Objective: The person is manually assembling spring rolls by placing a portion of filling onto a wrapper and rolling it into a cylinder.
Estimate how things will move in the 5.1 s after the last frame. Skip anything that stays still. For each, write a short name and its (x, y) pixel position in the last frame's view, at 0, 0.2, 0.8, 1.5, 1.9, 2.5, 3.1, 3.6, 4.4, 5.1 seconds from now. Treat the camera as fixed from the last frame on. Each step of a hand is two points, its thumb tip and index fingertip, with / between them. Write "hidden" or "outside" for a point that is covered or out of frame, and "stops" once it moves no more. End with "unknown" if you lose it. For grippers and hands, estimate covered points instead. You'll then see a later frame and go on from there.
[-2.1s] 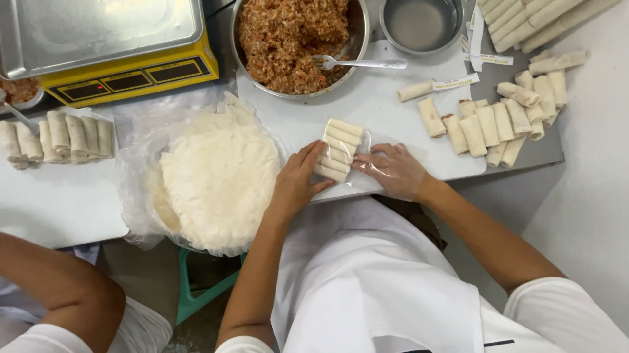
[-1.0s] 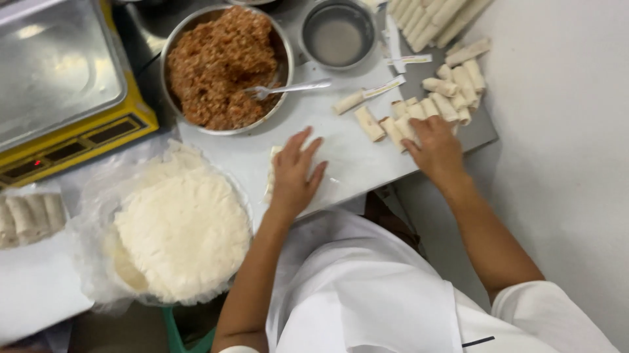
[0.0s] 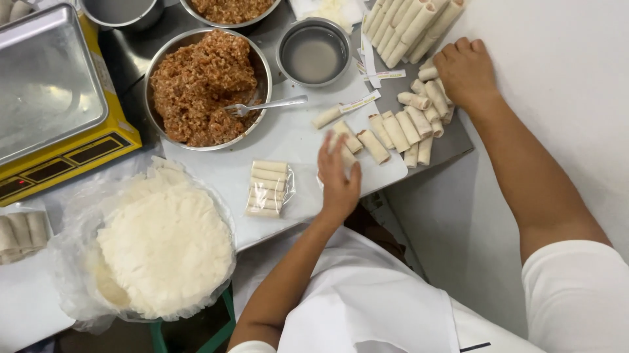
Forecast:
bunch of four spring rolls: hidden hidden (440, 134) (361, 157) (338, 193) (347, 197) (348, 196) (350, 183) (346, 173) (363, 175)
left hand: (357, 165)/(346, 137) (381, 156)/(407, 137) (403, 126)/(408, 111) (353, 146)/(356, 136) (348, 172)/(350, 171) (364, 183)/(362, 175) (367, 183)/(364, 173) (368, 169)/(364, 158) (364, 159)/(359, 152) (384, 166)/(380, 152)
right hand: (453, 68)/(445, 63) (446, 71)/(451, 59) (445, 140)/(444, 128) (372, 166)/(376, 141) (383, 176)/(383, 158) (393, 142)/(401, 124) (406, 127)/(403, 114) (380, 167)/(386, 154) (427, 115)/(431, 102) (406, 156)/(404, 137)

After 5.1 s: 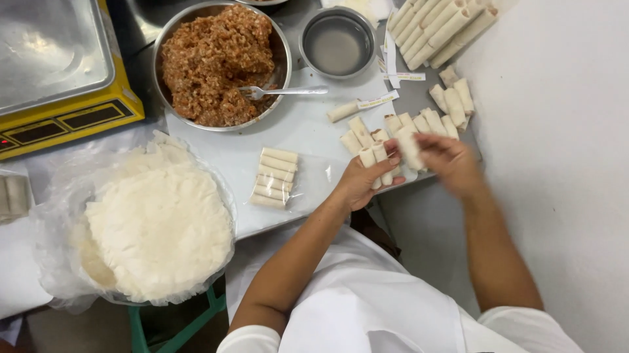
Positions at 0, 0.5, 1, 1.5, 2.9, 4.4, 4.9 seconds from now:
bunch of four spring rolls: (376, 166) (363, 165) (364, 165) (350, 163) (369, 156) (377, 187) (390, 197)
left hand: (400, 159)/(396, 145) (383, 155)/(375, 145) (382, 160)/(378, 157) (368, 152)/(367, 147) (384, 149)/(380, 137) (371, 186)/(356, 153) (349, 198)/(350, 184)
right hand: (420, 152)/(420, 133) (437, 124)/(442, 110) (379, 165)/(378, 146) (433, 133)/(439, 124) (388, 157)/(394, 135) (375, 210)/(398, 162) (387, 216)/(405, 178)

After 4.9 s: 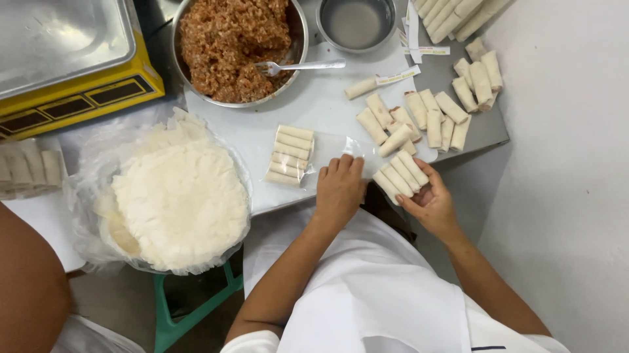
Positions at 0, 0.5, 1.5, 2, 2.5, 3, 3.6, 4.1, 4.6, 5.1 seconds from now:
bunch of four spring rolls: (401, 177) (374, 173) (401, 176) (377, 173) (370, 160) (369, 164) (330, 165) (319, 170) (317, 178) (313, 174)
left hand: (359, 178)/(360, 164) (352, 177)/(343, 154) (362, 168)/(374, 159) (365, 165)/(367, 166) (363, 165)/(364, 165) (365, 166)/(365, 166) (238, 165)/(241, 151) (301, 185)/(279, 149) (305, 191)/(280, 149) (331, 208)/(311, 154)
right hand: (397, 197)/(417, 159) (374, 199)/(378, 157) (397, 197)/(412, 158) (368, 196)/(370, 156) (364, 189)/(368, 148) (362, 192)/(365, 153) (341, 181)/(340, 145) (326, 189)/(319, 151) (335, 200)/(319, 162) (318, 196)/(309, 156)

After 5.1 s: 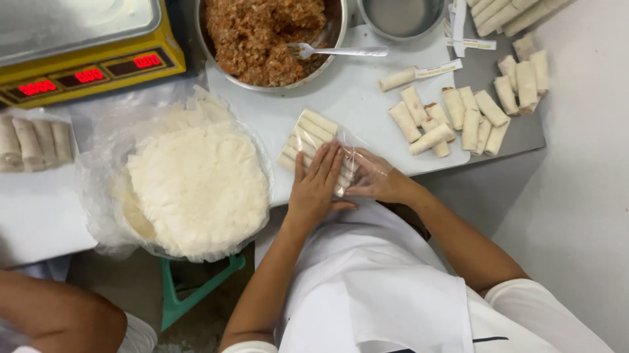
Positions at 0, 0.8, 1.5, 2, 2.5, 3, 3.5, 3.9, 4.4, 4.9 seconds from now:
pair of spring rolls: hidden hidden (544, 136) (506, 106) (421, 132) (383, 198) (394, 195) (396, 176) (384, 167) (372, 161)
left hand: (356, 208)/(342, 152) (428, 168)/(432, 134) (497, 108)/(503, 98) (490, 83)/(501, 73) (408, 115)/(420, 92) (382, 209)/(373, 182) (372, 185)/(378, 170) (377, 167)/(379, 169) (377, 179)/(382, 168) (375, 173)/(390, 160)
right hand: (344, 195)/(337, 152) (503, 101)/(509, 72) (529, 138)/(536, 123) (506, 117)/(524, 94) (428, 136)/(436, 107) (384, 214)/(385, 181) (391, 202)/(414, 169) (384, 176)/(415, 158) (381, 173)/(407, 155) (377, 173)/(406, 147)

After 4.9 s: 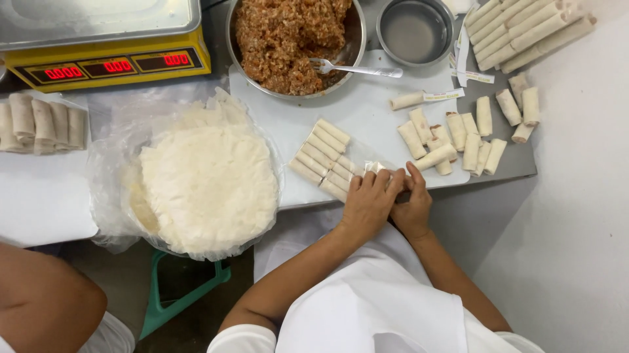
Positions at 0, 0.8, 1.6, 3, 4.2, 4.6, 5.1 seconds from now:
clear plastic bag of spring rolls: (328, 160) (329, 162) (334, 161) (331, 160) outside outside (406, 58)
pair of spring rolls: (382, 173) (373, 164) (360, 157) (360, 157) hidden hidden hidden
left hand: (385, 184)/(400, 173) (393, 182)/(393, 187) (395, 182)/(397, 184) (378, 202)/(388, 191) (264, 215)/(234, 186) (238, 249)/(246, 252) (268, 237)/(258, 215)
right hand: (384, 186)/(414, 163) (393, 197)/(416, 169) (394, 190)/(404, 160) (394, 197)/(392, 165) outside (196, 58)/(170, 23) outside

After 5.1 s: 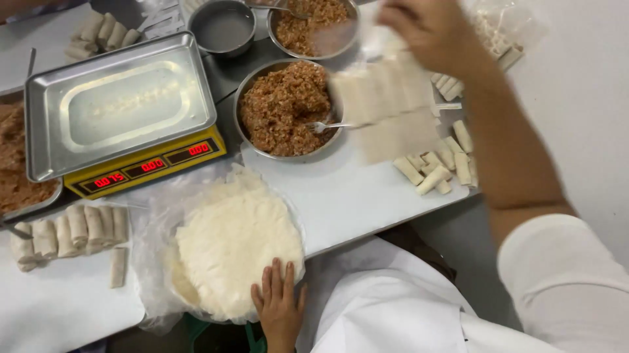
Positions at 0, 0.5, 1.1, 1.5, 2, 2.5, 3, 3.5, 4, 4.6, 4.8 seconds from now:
clear plastic bag of spring rolls: (385, 106) (462, 55) (451, 68) stops
thin stack of round wrappers: (239, 250) (239, 250) (240, 241) (239, 244) (244, 252) (230, 239) (116, 236) (218, 236) (221, 221) (168, 316) (289, 224)
stack of round wrappers: hidden hidden hidden hidden (308, 225) (379, 201) (227, 238) (257, 252) (208, 253) stops
left hand: (303, 285)/(290, 264) (291, 282)/(289, 261) (262, 279)/(262, 265) (268, 259)/(263, 253) (319, 269)/(293, 243) (254, 265)/(245, 254) (136, 296)/(121, 290) (207, 261)/(220, 251) (223, 258)/(225, 252) (209, 302)/(213, 301) (290, 235)/(291, 235)
right hand: (376, 15)/(377, 23) outside/(507, 4) (489, 159)/(497, 149) (481, 177)/(488, 153) (327, 216)/(321, 197) (406, 199)/(404, 178) (261, 232)/(258, 206) (264, 249)/(251, 240) (249, 240)/(245, 222) (265, 227)/(247, 193) (286, 247)/(282, 174)

